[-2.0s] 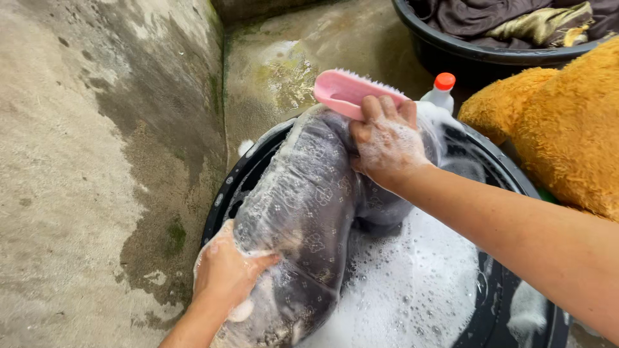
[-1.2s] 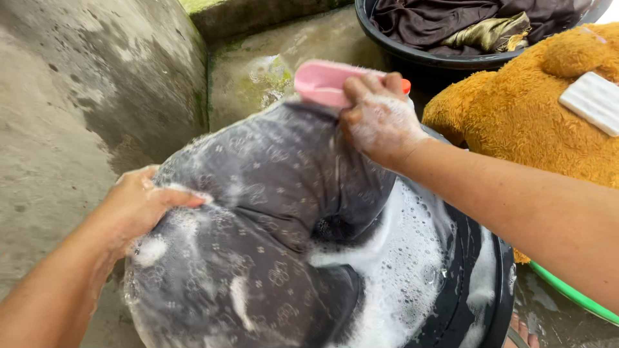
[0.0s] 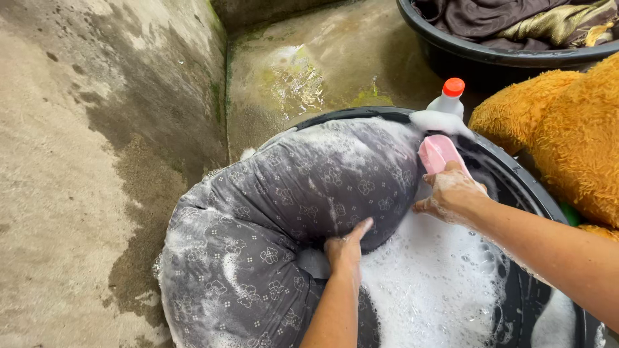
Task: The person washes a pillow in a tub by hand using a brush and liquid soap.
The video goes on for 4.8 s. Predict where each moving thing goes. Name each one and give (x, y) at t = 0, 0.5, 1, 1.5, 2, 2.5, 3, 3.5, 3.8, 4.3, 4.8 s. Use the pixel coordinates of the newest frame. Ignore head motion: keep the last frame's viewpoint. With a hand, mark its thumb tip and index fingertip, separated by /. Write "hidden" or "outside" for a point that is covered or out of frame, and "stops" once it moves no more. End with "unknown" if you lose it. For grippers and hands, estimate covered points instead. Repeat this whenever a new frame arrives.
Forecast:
gray patterned bolster pillow: (266, 208) (297, 186) (296, 193) (305, 199) (308, 207) (323, 200) (296, 288) stops
pink scrub brush: (443, 159) (494, 84) (436, 119) (424, 129) (438, 184) (431, 266) (490, 249) stops
white soap bottle with red cap: (446, 106) (446, 106) (446, 106) (446, 106) (446, 106) (446, 106) (446, 106) (444, 98) (445, 101) (471, 46) (331, 261)
left hand: (371, 220)/(347, 233) (343, 167)/(370, 160) (361, 203)/(360, 204) (409, 247)/(386, 256) (406, 250)/(371, 245) (301, 251)/(287, 199) (282, 239)/(251, 197) (380, 171)/(336, 140) (392, 202)/(382, 160) (297, 255)/(286, 212) (389, 294)/(283, 117)
right hand: (413, 212)/(429, 179) (449, 122)/(462, 108) (396, 180)/(417, 136) (394, 188)/(409, 138) (434, 213)/(455, 171) (439, 295)/(436, 256) (443, 220)/(458, 212) (445, 106)/(457, 86) (441, 98)/(464, 92) outside (270, 84)/(333, 62)

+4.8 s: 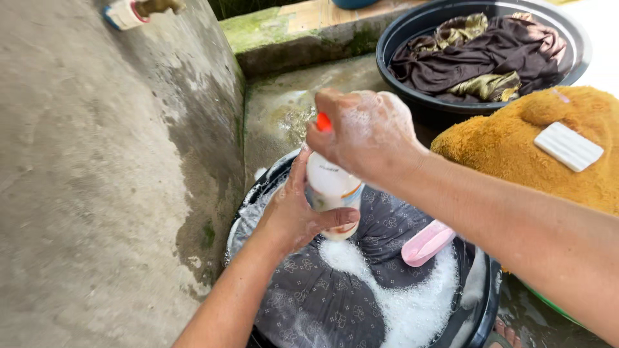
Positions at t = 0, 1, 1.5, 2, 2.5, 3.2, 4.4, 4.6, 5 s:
white soap bottle with red cap: (333, 184) (331, 236) (360, 238) (332, 238) (309, 264) (366, 267) (415, 267) (392, 253) (334, 188)
left hand: (358, 226)/(306, 142) (297, 235)/(287, 215) (269, 209)/(248, 190) (270, 215)/(250, 194) (271, 214)/(250, 197) (279, 219)/(261, 200) (292, 220)/(275, 200) (292, 216)/(276, 196) (268, 197)/(253, 187)
right hand: (309, 128)/(333, 120) (351, 267)/(347, 212) (377, 267)/(357, 214) (351, 259)/(326, 212) (337, 284)/(303, 244) (390, 289)/(356, 249) (439, 278)/(399, 253) (413, 273)/(377, 234) (352, 204)/(324, 173)

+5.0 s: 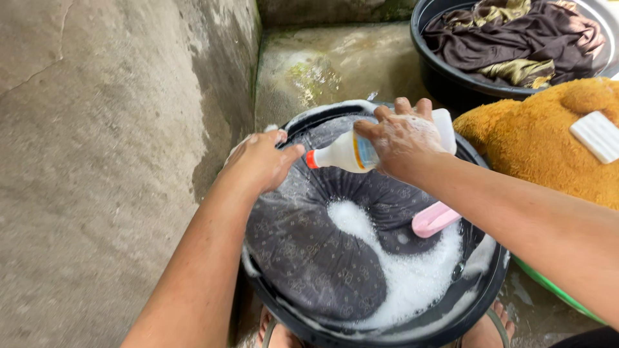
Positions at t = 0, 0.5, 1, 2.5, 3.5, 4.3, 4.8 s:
white soap bottle with red cap: (377, 146) (422, 99) (455, 101) (337, 106) (312, 125) (355, 126) (450, 94)
left hand: (300, 147)/(280, 135) (301, 113)/(279, 121) (335, 89)/(305, 81) (287, 115)/(269, 117) (272, 110)/(254, 114) (286, 113)/(271, 118) (304, 116)/(286, 122)
right hand: (384, 168)/(360, 132) (417, 130)/(405, 85) (453, 130)/(437, 88) (344, 113)/(324, 94) (315, 134)/(291, 118) (363, 148)/(335, 113) (445, 116)/(430, 81)

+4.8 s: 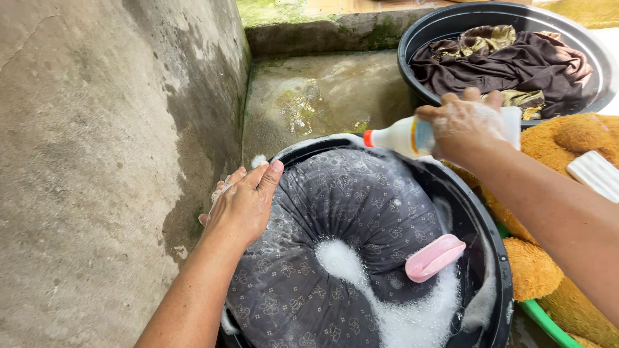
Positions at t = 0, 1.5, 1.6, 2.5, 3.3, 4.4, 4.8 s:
gray patterned bolster pillow: (319, 227) (319, 227) (319, 227) (319, 227) (363, 202) (365, 215) (369, 213)
pink scrub brush: (434, 257) (434, 257) (434, 257) (434, 257) (358, 263) (320, 166) (321, 167)
white soap bottle with red cap: (437, 134) (441, 111) (438, 121) (423, 142) stops
left hand: (278, 163)/(264, 164) (338, 180)/(316, 170) (336, 180)/(310, 168) (292, 285)/(276, 249) (292, 262)/(296, 224) (282, 229)/(261, 204) (276, 226)/(257, 206)
right hand: (435, 153)/(418, 116) (427, 122)/(452, 89) (428, 131)/(449, 98) (430, 208)/(426, 189) (346, 260)/(362, 253) (311, 163)/(327, 166) (303, 174)/(324, 176)

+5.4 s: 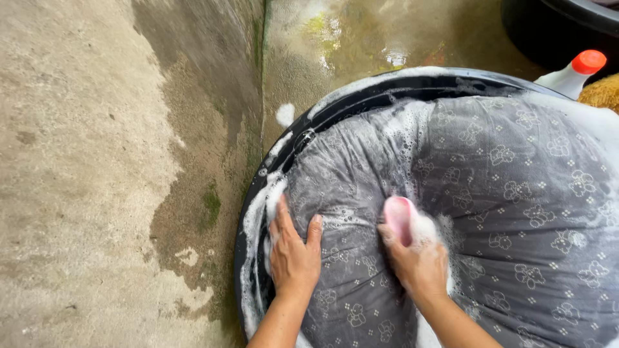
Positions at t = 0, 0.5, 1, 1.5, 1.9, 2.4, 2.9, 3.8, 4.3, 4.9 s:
gray patterned bolster pillow: (430, 189) (421, 185) (426, 182) (424, 182) (422, 185) (419, 184) (419, 201) (429, 194) (429, 188) (437, 188)
pink scrub brush: (402, 227) (408, 254) (361, 201) (375, 201) (372, 247) (419, 272) (403, 252) (363, 136) (403, 247) (280, 252)
left hand: (319, 219)/(277, 197) (307, 214)/(287, 224) (312, 196)/(299, 215) (310, 196)/(305, 207) (302, 207)/(286, 215) (360, 304)/(336, 285) (302, 250)/(258, 240) (321, 248)/(299, 229) (319, 262)/(279, 263) (297, 276)/(297, 264)
right hand: (385, 232)/(416, 225) (388, 238)/(412, 234) (337, 210)/(369, 195) (351, 204)/(385, 193) (345, 251)/(373, 241) (407, 246)/(426, 271) (394, 246)/(405, 268) (348, 150)/(385, 139) (395, 258)/(419, 252) (273, 282)/(294, 219)

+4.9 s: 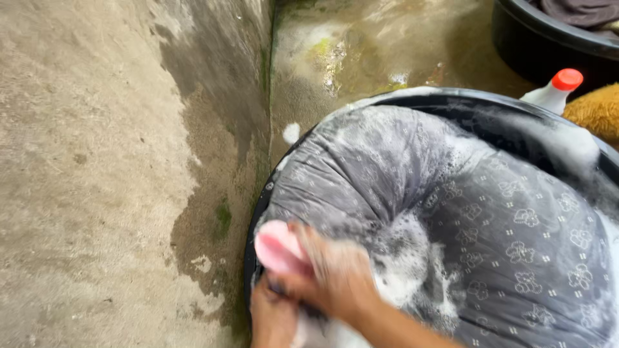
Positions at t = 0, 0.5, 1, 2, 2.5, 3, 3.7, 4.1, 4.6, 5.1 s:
gray patterned bolster pillow: (426, 193) (415, 191) (416, 193) (417, 199) (418, 201) (437, 199) (439, 195) (430, 191) (423, 199) (428, 207)
pink scrub brush: (283, 253) (298, 172) (399, 246) (284, 279) (375, 270) (323, 269) (343, 207) (396, 245) (480, 325) (404, 322)
left hand: (300, 279)/(300, 268) (308, 255)/(294, 253) (309, 264)/(297, 261) (300, 279)/(305, 281) (268, 235)/(293, 239) (324, 290)/(344, 288) (282, 234)/(308, 224) (349, 273)/(319, 270) (322, 249)/(314, 237) (328, 281)/(326, 275)
right hand: (277, 281)/(296, 224) (300, 185)/(323, 163) (383, 254)/(411, 238) (281, 293)/(306, 244) (367, 273)/(389, 268) (316, 296)/(337, 247) (315, 220)/(345, 199) (382, 259)/(416, 250) (461, 343)/(471, 307) (390, 319)/(401, 302)

